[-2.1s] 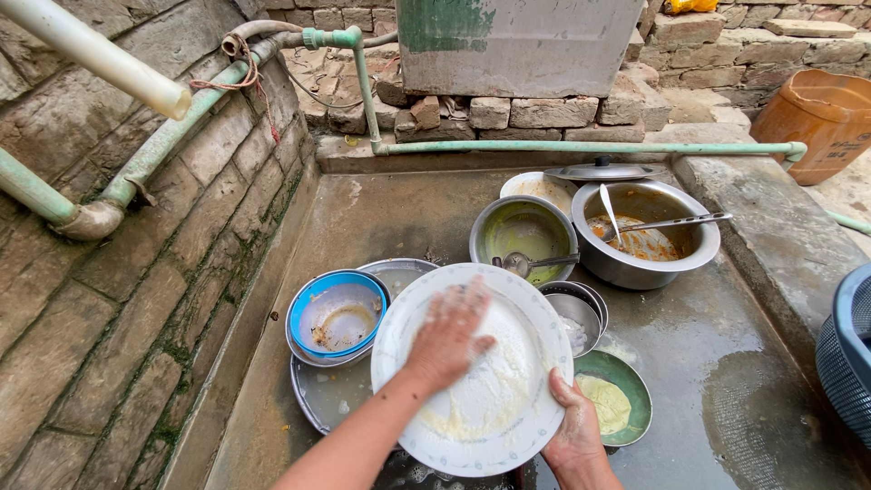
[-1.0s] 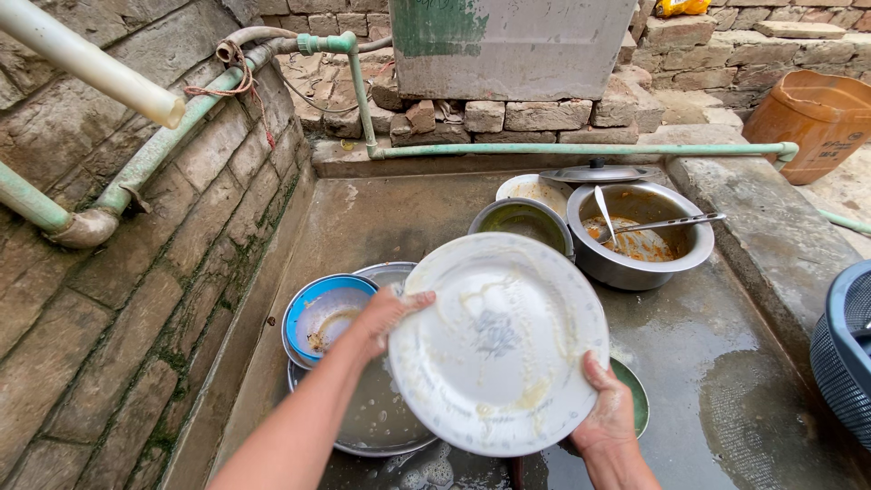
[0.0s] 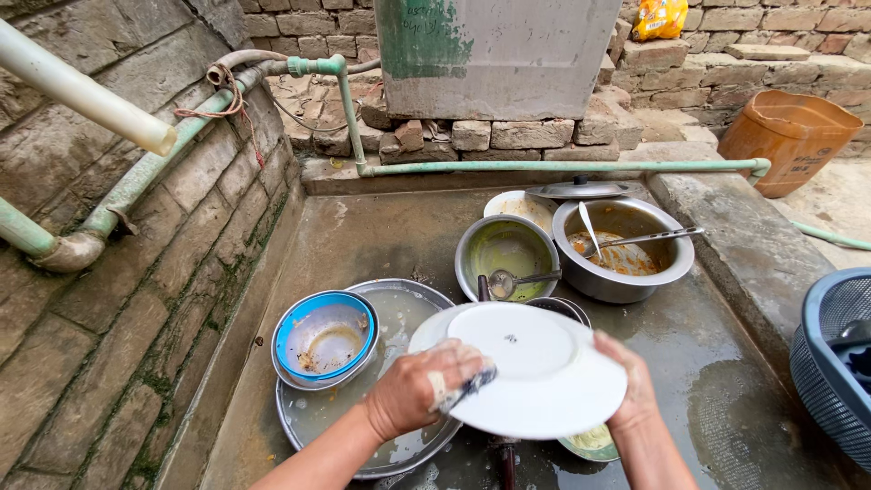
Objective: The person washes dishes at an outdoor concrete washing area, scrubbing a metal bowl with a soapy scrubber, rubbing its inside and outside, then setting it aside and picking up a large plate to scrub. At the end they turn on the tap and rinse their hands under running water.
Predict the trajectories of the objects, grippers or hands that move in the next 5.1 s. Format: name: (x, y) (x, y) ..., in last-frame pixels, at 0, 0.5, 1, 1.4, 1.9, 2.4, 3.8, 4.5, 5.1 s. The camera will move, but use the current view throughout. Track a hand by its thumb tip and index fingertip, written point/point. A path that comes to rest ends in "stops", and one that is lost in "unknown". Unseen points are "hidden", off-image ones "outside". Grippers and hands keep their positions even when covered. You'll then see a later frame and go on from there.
large white floral plate: (517, 367) (479, 360) (469, 376) (486, 365) (447, 393) (441, 402) (438, 407) (464, 388) (485, 373)
dark soapy scrubber: (470, 385) (497, 407) (427, 315) (497, 407) hidden hidden hidden (478, 362) (486, 398)
left hand: (452, 386)/(478, 359) (500, 448)/(509, 386) (431, 319)/(425, 292) (500, 420)/(501, 373) (426, 300)/(418, 270) (479, 324)/(482, 304) (425, 304)/(432, 287) (525, 368)/(515, 320) (520, 413)/(521, 357)
right hand: (608, 331)/(572, 333) (554, 365)/(537, 357) (535, 374)/(525, 365) (547, 367)/(533, 361) (503, 391)/(491, 376) (494, 399)/(485, 383) (503, 393)/(496, 381) (536, 378)/(525, 367) (556, 367)/(540, 360)

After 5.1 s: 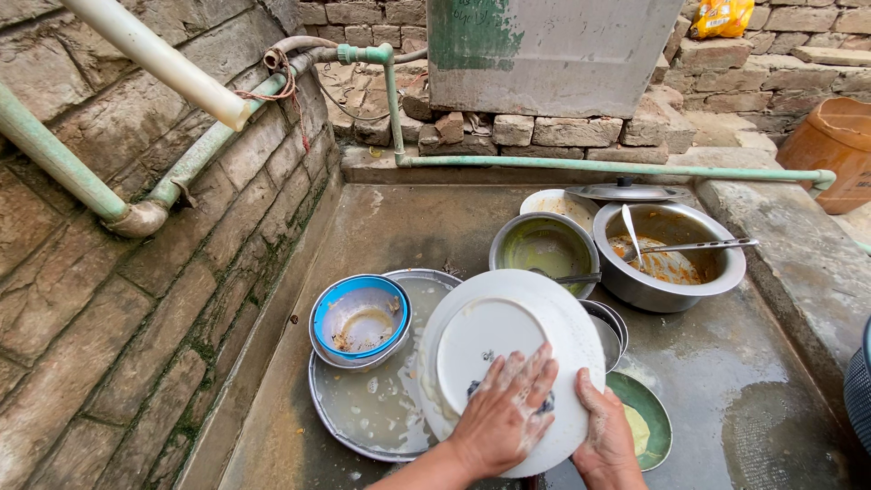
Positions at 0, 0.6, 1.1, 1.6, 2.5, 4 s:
large white floral plate: (510, 372) (456, 379) (520, 359) (533, 351) (522, 355) (544, 341)
dark soapy scrubber: (512, 396) (402, 354) (434, 387) (466, 398) hidden hidden
left hand: (546, 414)/(551, 358) (405, 306)/(426, 320) (458, 346)/(467, 346) (478, 352)/(477, 344) (455, 353)/(443, 338) (546, 297)/(541, 263)
right hand: (585, 372)/(568, 364) (494, 430)/(486, 414) (567, 417)/(538, 398) (584, 407)/(559, 386) (585, 424)/(561, 389) (559, 278)/(553, 239)

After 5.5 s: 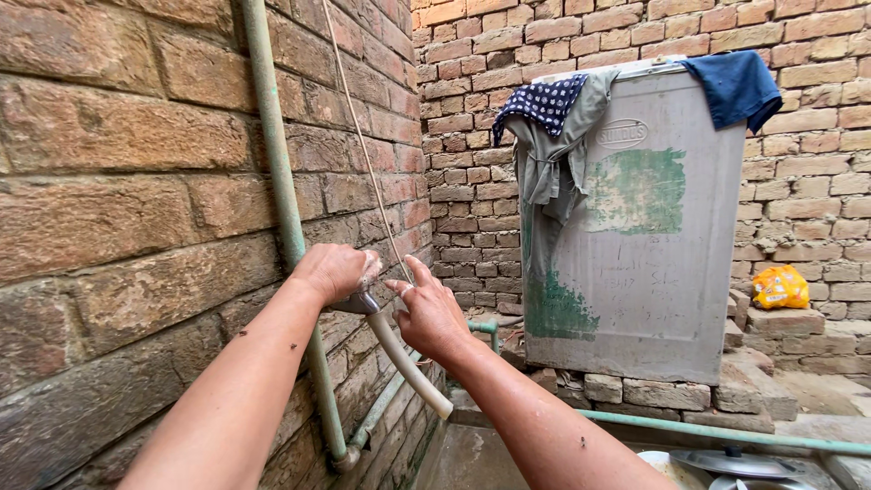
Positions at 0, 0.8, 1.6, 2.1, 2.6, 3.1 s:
left hand: (390, 262)/(378, 266) (373, 257)/(360, 266) (378, 317)/(356, 347) (534, 478)/outside outside outside
right hand: (397, 311)/(382, 274) (430, 355)/(414, 327) (467, 415)/(454, 389) outside outside outside

